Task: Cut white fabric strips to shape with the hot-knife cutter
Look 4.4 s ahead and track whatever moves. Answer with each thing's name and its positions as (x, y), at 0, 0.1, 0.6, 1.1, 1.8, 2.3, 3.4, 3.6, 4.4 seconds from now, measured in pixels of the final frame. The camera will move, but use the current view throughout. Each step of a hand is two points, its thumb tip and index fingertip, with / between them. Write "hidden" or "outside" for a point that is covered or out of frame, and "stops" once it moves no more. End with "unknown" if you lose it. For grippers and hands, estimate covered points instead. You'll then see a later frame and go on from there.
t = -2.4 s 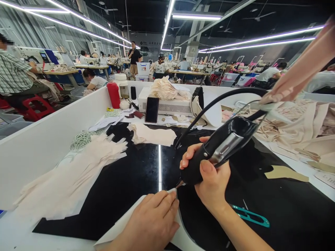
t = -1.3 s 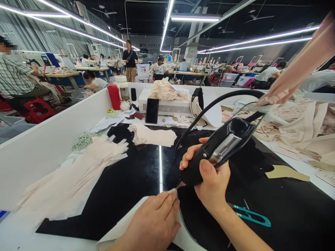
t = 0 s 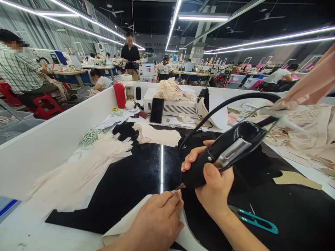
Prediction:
black hot-knife cutter: (224, 153) (224, 153) (225, 154) (248, 152) (276, 179) (268, 174) (264, 172) (261, 171) (281, 183)
white fabric piece with seam: (148, 221) (148, 221) (148, 221) (158, 208) (145, 197) stops
left hand: (185, 219)/(182, 201) (185, 220)/(182, 201) (184, 220)/(181, 200) (175, 201)/(174, 187) (187, 228)/(187, 209) (187, 227)/(185, 210) (188, 226)/(185, 211) (189, 225)/(184, 211) (185, 225)/(182, 213)
right hand: (204, 159)/(205, 146) (203, 160)/(205, 146) (203, 160)/(205, 147) (223, 160)/(224, 146) (243, 184)/(243, 163) (239, 180)/(238, 159) (234, 178)/(234, 160) (232, 176)/(236, 160) (243, 185)/(247, 167)

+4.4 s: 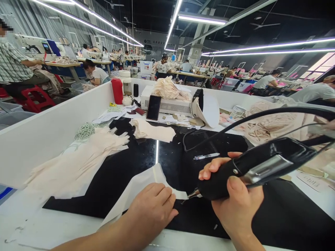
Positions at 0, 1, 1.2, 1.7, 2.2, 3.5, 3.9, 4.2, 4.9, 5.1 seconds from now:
black hot-knife cutter: (254, 168) (259, 164) (247, 163) (240, 162) (252, 166) (253, 169) (240, 156) (232, 147) (211, 149) (207, 148)
white fabric piece with seam: (140, 190) (144, 191) (143, 193) (144, 193) (143, 191) (142, 189) (158, 186) (158, 197) (148, 201) (148, 201)
left hand: (176, 212)/(173, 202) (180, 213)/(174, 201) (181, 215)/(175, 203) (181, 215)/(176, 202) (179, 214)/(173, 203) (178, 211)/(173, 201) (155, 184)/(159, 189) (152, 196)/(151, 206) (162, 195)/(169, 182) (163, 196)/(169, 183)
right hand: (225, 171)/(230, 157) (231, 167)/(235, 154) (221, 166)/(225, 153) (217, 166)/(222, 153) (224, 168)/(229, 155) (223, 170)/(228, 159) (218, 155)/(225, 147) (213, 148)/(216, 145) (196, 149)/(200, 146) (192, 148)/(196, 145)

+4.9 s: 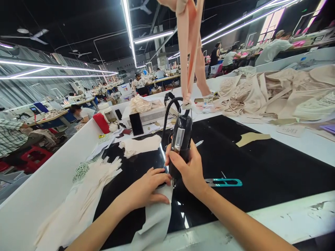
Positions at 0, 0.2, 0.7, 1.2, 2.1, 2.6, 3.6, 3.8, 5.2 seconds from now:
black hot-knife cutter: (180, 145) (178, 145) (181, 145) (179, 147) (167, 149) (177, 146) (174, 151) (174, 152) (178, 153)
white fabric piece with seam: (157, 216) (157, 216) (156, 217) (154, 217) (153, 219) (151, 218) (150, 221) stops
left hand: (168, 204)/(170, 189) (169, 205)/(171, 189) (170, 207)/(172, 191) (169, 206)/(172, 190) (165, 206)/(175, 183) (166, 207)/(167, 192) (164, 207)/(166, 193) (164, 207)/(167, 194) (166, 206)/(169, 192)
right hand: (167, 150)/(173, 146) (165, 151)/(171, 146) (167, 150)/(174, 149) (165, 154)/(171, 150) (154, 160)/(161, 154) (164, 153)/(170, 150) (161, 159)/(167, 154) (161, 161)/(167, 156) (163, 162)/(169, 157)

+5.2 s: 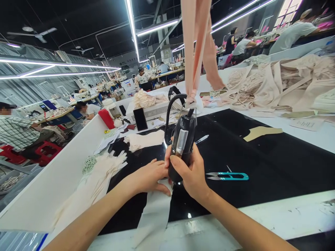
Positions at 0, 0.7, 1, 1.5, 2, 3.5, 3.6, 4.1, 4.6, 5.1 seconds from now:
black hot-knife cutter: (182, 146) (179, 149) (185, 144) (184, 145) (199, 153) (177, 135) (177, 135) (181, 136) (182, 138) (184, 139)
white fabric piece with seam: (156, 212) (156, 213) (157, 212) (159, 191) (156, 198) (161, 206) stops
left hand: (170, 197)/(173, 185) (169, 197)/(178, 181) (164, 189)/(167, 187) (155, 198)/(166, 201) (163, 177)/(173, 176) (166, 183)/(172, 179) (165, 183)/(172, 179) (165, 184)/(171, 182) (164, 187)/(170, 185) (163, 187)/(170, 186)
right hand: (167, 155)/(173, 150) (165, 158)/(170, 152) (169, 152)/(177, 149) (163, 157)/(174, 149) (180, 162)/(188, 150) (162, 140)/(172, 132) (162, 140)/(172, 132) (164, 142)/(174, 133) (166, 144)/(175, 135) (167, 145)/(176, 136)

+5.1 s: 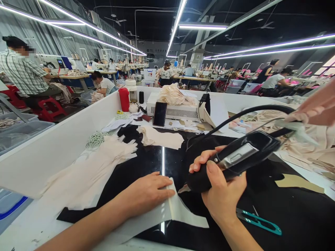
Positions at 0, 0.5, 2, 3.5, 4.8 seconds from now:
black hot-knife cutter: (231, 160) (228, 162) (229, 165) (262, 181) (247, 176)
white fabric piece with seam: (157, 213) (156, 213) (152, 200) (147, 199) (146, 201)
left hand: (166, 194)/(173, 195) (166, 193)/(172, 196) (167, 204)/(175, 206) (174, 211)/(182, 213) (177, 216)/(185, 214)
right hand: (203, 157)/(216, 151) (202, 159)/(214, 153) (202, 163)/(214, 159) (224, 176)/(238, 168) (213, 173)/(228, 168)

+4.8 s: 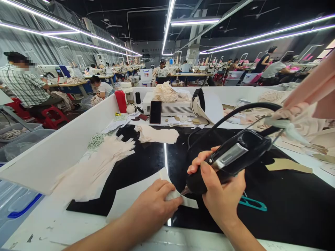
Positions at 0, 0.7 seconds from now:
black hot-knife cutter: (227, 159) (220, 152)
left hand: (174, 204)/(182, 202) (173, 200)/(180, 194)
right hand: (199, 160)/(212, 154) (194, 154)/(208, 148)

